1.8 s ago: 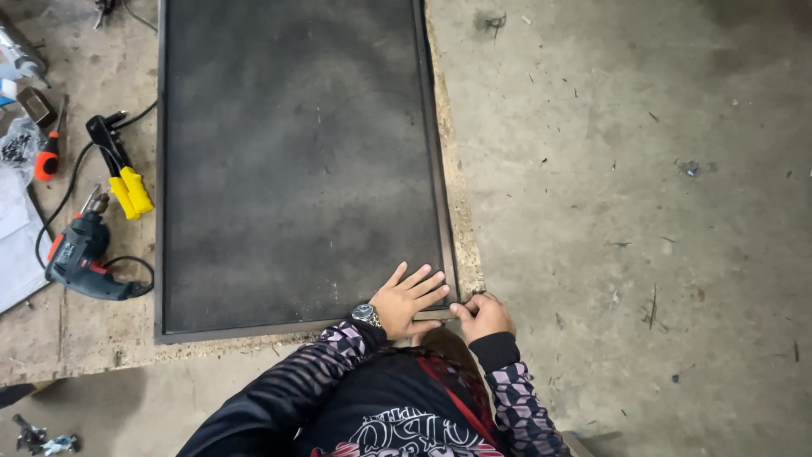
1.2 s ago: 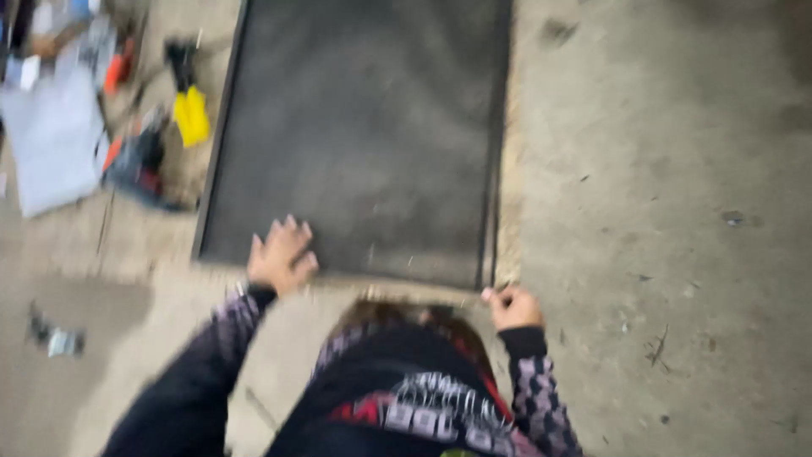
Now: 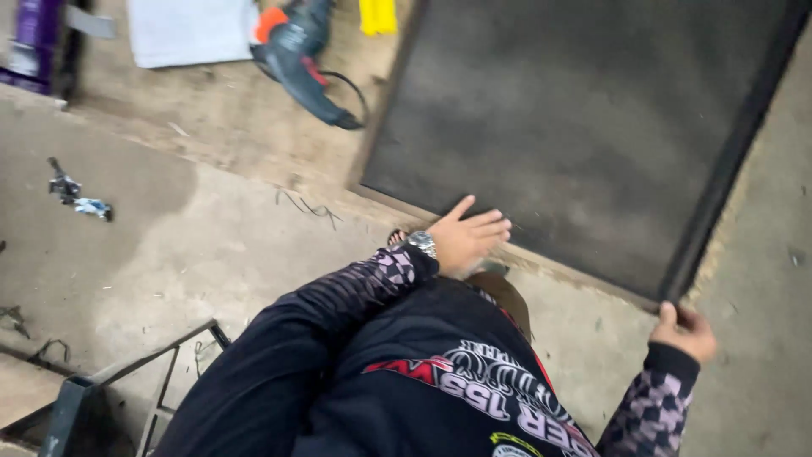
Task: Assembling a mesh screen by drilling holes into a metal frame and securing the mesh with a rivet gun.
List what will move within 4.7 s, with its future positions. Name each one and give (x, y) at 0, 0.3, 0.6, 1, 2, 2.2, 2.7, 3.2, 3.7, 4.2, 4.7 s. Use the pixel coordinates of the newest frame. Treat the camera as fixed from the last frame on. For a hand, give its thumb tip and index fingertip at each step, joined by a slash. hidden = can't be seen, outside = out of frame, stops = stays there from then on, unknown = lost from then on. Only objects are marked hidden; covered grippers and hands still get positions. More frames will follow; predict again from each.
blue-gray corded electric drill: (297, 53) (297, 53) (297, 55) (435, 78) (583, 141) (547, 137) (660, 217) (666, 207) (670, 200) (660, 205) (655, 200)
yellow-handled rivet gun: (377, 15) (377, 15) (377, 15) (377, 15) (377, 15) (391, 2) outside hidden hidden hidden hidden
left hand: (490, 255)/(504, 234) (321, 79)/(286, 86) (325, 88)/(309, 83) (437, 169)/(437, 127) (379, 65)/(343, 73) (410, 43)/(367, 37) outside (506, 229)/(517, 190) (521, 249)/(519, 237) (521, 244)/(524, 245) (520, 244)/(523, 244)
right hand: (668, 304)/(678, 312) (644, 312)/(647, 316) (618, 259)/(621, 260) (497, 143)/(449, 122) (595, 198)/(551, 159) (546, 186)/(521, 142) (680, 268)/(638, 238) unknown

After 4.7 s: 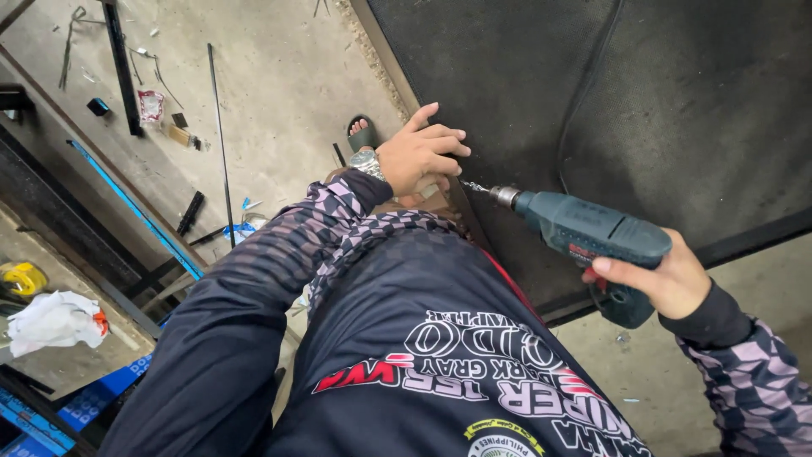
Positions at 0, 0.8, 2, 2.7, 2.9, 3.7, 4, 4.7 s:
blue-gray corded electric drill: (589, 234) (576, 207) (554, 212) (701, 183) (771, 228) (634, 393) (587, 449) (658, 337)
left hand: (449, 173)/(452, 176) (449, 178)/(449, 174) (448, 177)/(447, 176) (448, 181)/(453, 170) (457, 160)/(480, 108) (436, 186)/(486, 168) (437, 186)/(452, 175) (451, 91)/(476, 67)
right hand: (595, 265)/(589, 249) (585, 242)/(573, 186) (573, 252)/(559, 179) (715, 247)/(703, 145) (763, 269)/(760, 225) unknown

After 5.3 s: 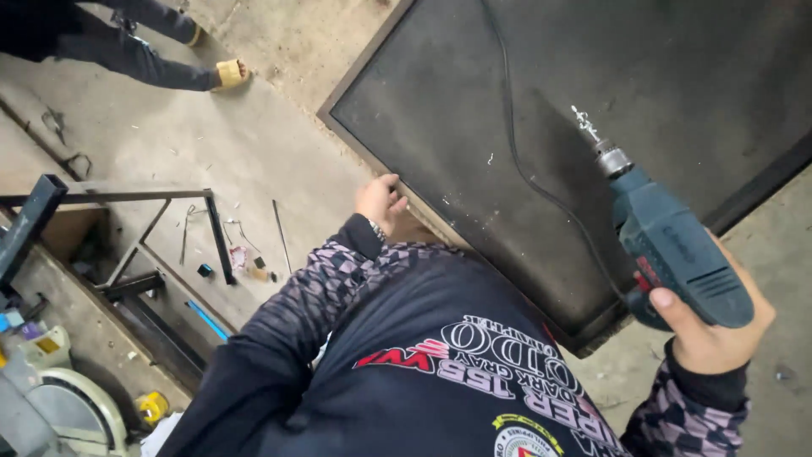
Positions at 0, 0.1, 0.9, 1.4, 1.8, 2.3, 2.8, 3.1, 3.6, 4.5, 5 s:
blue-gray corded electric drill: (670, 248) (678, 254) (668, 271) (597, 302) (529, 242) (489, 222) (465, 216) (465, 212) (465, 196) (465, 204) (527, 278)
left hand: (395, 177)/(391, 177) (393, 176)/(391, 181) (433, 185)/(364, 152) (439, 203)/(452, 201) (442, 243)/(454, 202) (445, 204)/(455, 206) (448, 208)/(458, 211) (447, 201)/(455, 206) (446, 195)/(453, 203) (449, 192)/(451, 203) (456, 203)/(451, 195)
right hand: (657, 286)/(696, 235) (663, 289)/(690, 255) (664, 307)/(663, 277) (613, 356)/(614, 280) (540, 276)/(540, 224) (493, 251)/(503, 205) (464, 246)/(479, 196) (462, 241)/(479, 196) (459, 220)/(480, 183) (463, 236)/(475, 185) (515, 325)/(531, 271)

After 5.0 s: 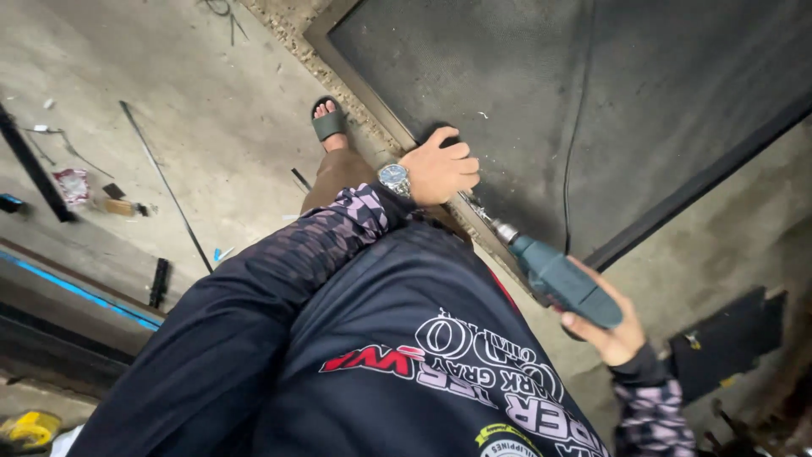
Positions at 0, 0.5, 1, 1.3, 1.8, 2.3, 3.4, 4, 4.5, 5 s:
blue-gray corded electric drill: (558, 279) (540, 283) (553, 285) (545, 289) (547, 288) (548, 286) (546, 261) (703, 247) outside outside
left hand: (479, 188)/(471, 176) (473, 175)/(467, 179) (473, 180)/(470, 181) (476, 180)/(471, 177) (483, 188)/(475, 179) (484, 191)/(474, 179) (470, 179)/(476, 180) (461, 181)/(459, 183) (333, 134)/(338, 121) (244, 149)/(246, 139)
right hand: (550, 326)/(560, 272) (541, 322)/(561, 270) (555, 324)/(576, 273) (546, 327)/(568, 282) (551, 327)/(569, 277) (551, 321)/(568, 270) (556, 307)/(554, 242) (707, 340)/(739, 210) (354, 21)/outside (272, 96)/(244, 13)

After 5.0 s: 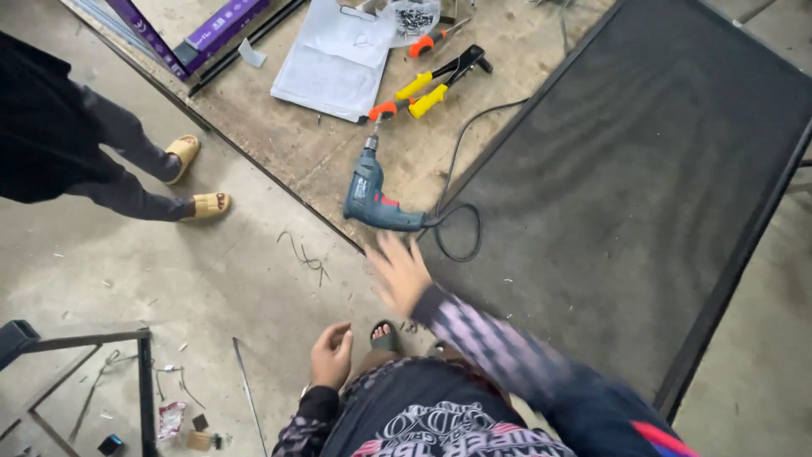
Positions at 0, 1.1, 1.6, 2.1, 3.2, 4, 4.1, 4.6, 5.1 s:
orange and black screwdriver: (386, 110) outside hidden hidden (637, 426) (618, 419) (619, 424) (615, 426) (612, 426)
left hand: (349, 332)/(351, 326) outside (492, 6)/outside (494, 109)/(519, 96) (607, 430)/(639, 428) (595, 431)/(621, 431) (594, 439)/(623, 437) (591, 441)/(613, 436) (592, 439)/(616, 433)
right hand: (375, 290)/(367, 248) (477, 290)/(485, 285) (461, 368)/(461, 371) (474, 290)/(486, 295) outside outside outside outside outside

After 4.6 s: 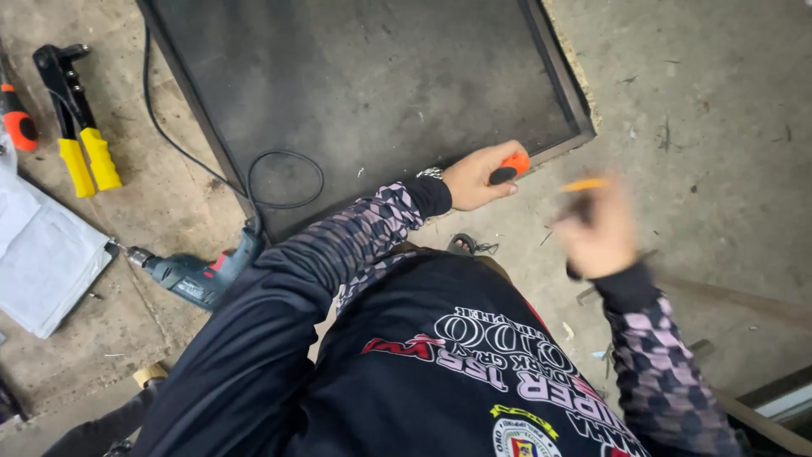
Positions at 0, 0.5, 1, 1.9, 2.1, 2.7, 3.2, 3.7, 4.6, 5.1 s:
orange and black screwdriver: (510, 169) (516, 158) (511, 159) (507, 168) (507, 167) (497, 167) (386, 174) (326, 219) (447, 221) (245, 297)
orange and black long-nose pliers: (582, 197) (602, 189) (582, 190) (579, 187) (596, 178) (535, 195) (552, 150) (548, 147) (552, 155) (630, 165)
metal-framed black mesh screen: (368, 83) (368, 83) (368, 83) (368, 83) (368, 83) (368, 83) (379, 112) (384, 127) (390, 122) (391, 117)
left hand: (519, 188)/(526, 164) (525, 176)/(532, 149) (512, 177)/(520, 151) (513, 183)/(517, 162) (502, 185)/(516, 159) (494, 184)/(503, 161) (416, 170)/(399, 166) (346, 223)/(327, 222) (454, 230)/(456, 218) (253, 279)/(240, 292)
right hand: (567, 221)/(572, 187) (587, 171)/(604, 162) (567, 183)/(582, 166) (573, 173)/(575, 164) (559, 191)/(603, 162) (531, 231)/(527, 182) (529, 163)/(565, 132) (524, 162)/(555, 136) (529, 166)/(556, 139) (607, 164)/(632, 156)

